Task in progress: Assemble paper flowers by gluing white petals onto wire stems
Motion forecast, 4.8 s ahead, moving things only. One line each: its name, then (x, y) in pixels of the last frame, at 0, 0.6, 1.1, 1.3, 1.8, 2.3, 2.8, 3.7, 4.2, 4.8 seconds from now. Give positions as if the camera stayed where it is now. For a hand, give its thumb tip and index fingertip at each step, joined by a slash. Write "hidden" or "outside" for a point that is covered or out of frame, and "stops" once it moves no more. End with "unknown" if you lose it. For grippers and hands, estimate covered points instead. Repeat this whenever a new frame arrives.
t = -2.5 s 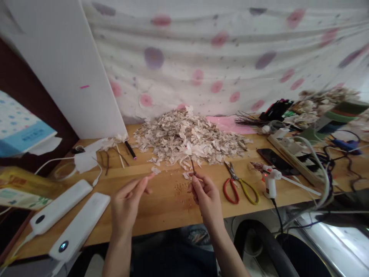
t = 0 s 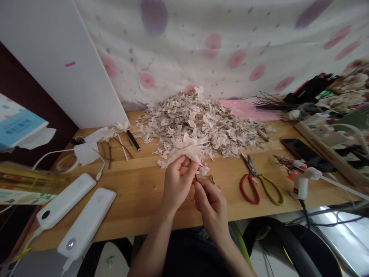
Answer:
white paper flower on a brown stem: (186, 152) (202, 144) (204, 146) (203, 151) (209, 142) (205, 145) (206, 145) (198, 153) (194, 144) (206, 150)
left hand: (200, 157)/(203, 159) (178, 167)/(185, 177) (194, 186)/(202, 189) (191, 187)/(201, 189) (190, 183)/(199, 185) (188, 184)/(180, 190) (189, 183)/(181, 190) (182, 183)/(176, 192) (173, 169)/(180, 154) (184, 188)/(179, 194)
right hand: (195, 183)/(187, 185) (199, 176)/(196, 179) (191, 184)/(190, 177) (188, 185)/(189, 180) (198, 173)/(197, 183) (191, 180)/(190, 179) (194, 174)/(195, 183) (182, 189)/(188, 192) (199, 174)/(188, 186) (198, 195)/(190, 199)

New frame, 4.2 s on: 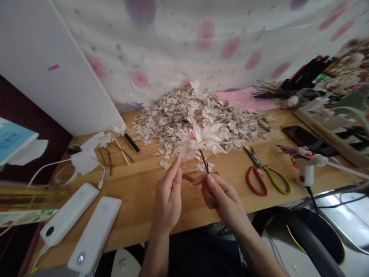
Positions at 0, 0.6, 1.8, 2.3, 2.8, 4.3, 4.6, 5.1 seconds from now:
white paper flower on a brown stem: (199, 144) (214, 149) (243, 158) (278, 143) (198, 156) (187, 169) (181, 168) (175, 173)
left hand: (180, 172)/(184, 156) (194, 192)/(190, 199) (219, 234)/(218, 253) (178, 201)/(187, 181) (207, 165)/(214, 165) (203, 177)/(193, 173) (195, 172)/(192, 174) (189, 183)/(181, 181)
right hand: (208, 175)/(196, 187) (211, 199)/(201, 202) (245, 247)/(237, 239) (277, 190)/(244, 187) (214, 187)/(202, 200) (210, 202)/(204, 217) (206, 202)/(200, 217) (203, 208)/(204, 228)

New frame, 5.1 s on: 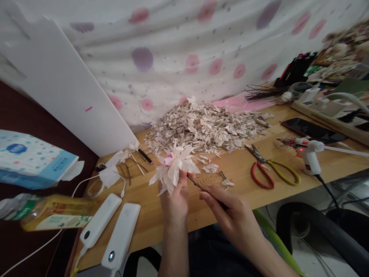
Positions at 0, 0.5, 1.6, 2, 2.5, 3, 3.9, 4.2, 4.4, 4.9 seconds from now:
white paper flower on a brown stem: (175, 167) (179, 162) (184, 155) (182, 154) (184, 153) (189, 152) (185, 156) (183, 159) (188, 153) (209, 141)
left hand: (183, 169)/(181, 173) (188, 166)/(191, 165) (190, 162)/(193, 159) (188, 159)/(189, 160) (191, 161)/(196, 158) (200, 171)/(204, 175) (198, 173)/(201, 182) (193, 174)/(196, 182) (188, 169)/(189, 175) (197, 180)/(206, 185)
right hand: (201, 193)/(205, 211) (202, 189)/(199, 200) (205, 187)/(201, 196) (204, 188)/(200, 199) (207, 194)/(197, 194) (208, 191)/(199, 181) (203, 195)/(191, 177) (200, 196)/(188, 186) (202, 187)/(198, 199) (209, 173)/(204, 176)

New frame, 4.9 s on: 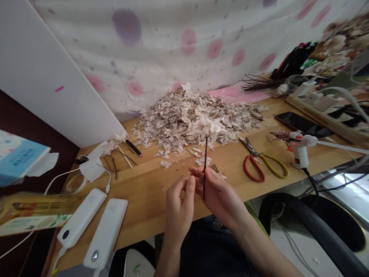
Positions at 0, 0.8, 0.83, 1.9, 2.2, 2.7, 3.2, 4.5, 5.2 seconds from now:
white paper flower on a brown stem: (207, 132) (202, 136) (202, 136) (207, 133) (206, 133) (193, 138) (195, 140) (204, 139) (200, 137)
left hand: (192, 175)/(201, 180) (196, 170)/(203, 176) (196, 170)/(203, 177) (197, 172)/(203, 183) (202, 178)/(198, 184) (204, 186)/(208, 195) (201, 187)/(202, 190) (190, 189)/(199, 187) (196, 187)/(202, 187)
right hand: (206, 169)/(200, 171) (196, 169)/(192, 176) (196, 169)/(192, 176) (200, 163)/(195, 161) (198, 166)/(195, 165) (195, 172)/(196, 180) (192, 176)/(201, 181) (193, 172)/(191, 174) (194, 169)/(190, 171)

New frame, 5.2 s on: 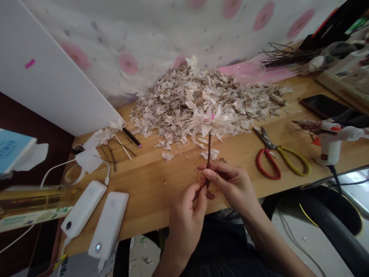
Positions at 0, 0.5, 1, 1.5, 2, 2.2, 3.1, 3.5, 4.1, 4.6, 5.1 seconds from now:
white paper flower on a brown stem: (210, 129) (209, 128) (212, 126) (220, 124) (217, 128) (215, 130) (194, 159) (188, 165) (171, 159) (171, 150) (150, 122)
scissors with red and yellow handles: (276, 152) (276, 152) (276, 152) (276, 152) (276, 152) (276, 152) (276, 152) (276, 152) (270, 151) (300, 146) (258, 163)
left hand: (203, 188)/(210, 188) (202, 188)/(210, 196) (189, 179)/(193, 186) (133, 177)/(127, 180) (172, 174)/(174, 172) (199, 180)/(207, 183) (200, 165)/(202, 164) (195, 178)/(202, 176) (196, 182)/(191, 167) (192, 169)/(188, 160) (178, 141)/(176, 134)
right hand: (202, 170)/(196, 170) (200, 170)/(194, 169) (202, 168)/(196, 165) (209, 160)/(201, 155) (206, 164)/(198, 156) (202, 168)/(193, 161) (207, 182)/(209, 199) (209, 202)/(201, 210) (274, 160)/(274, 156) (312, 153)/(304, 154) (262, 162)/(240, 155)

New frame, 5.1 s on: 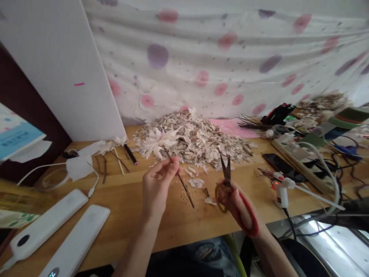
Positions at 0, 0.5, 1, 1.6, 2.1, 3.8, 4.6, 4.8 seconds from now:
white paper flower on a brown stem: (162, 145) (171, 140) (179, 144) (178, 145) (173, 149) (135, 163) (170, 172) (180, 180)
scissors with red and yellow handles: (231, 192) (211, 208) (210, 203) (211, 205) (209, 206) hidden (226, 190) (226, 190)
left hand: (178, 161)/(176, 157) (186, 155)/(186, 154) (193, 155)/(191, 157) (191, 156)/(187, 157) (186, 160)/(184, 159) (142, 164)/(150, 162) (175, 178)/(182, 188) (185, 187)/(192, 200)
right hand: (231, 189)/(219, 184) (213, 225)/(193, 191) (207, 210)/(197, 205) (200, 200)/(199, 205) (195, 200)/(193, 186) unknown

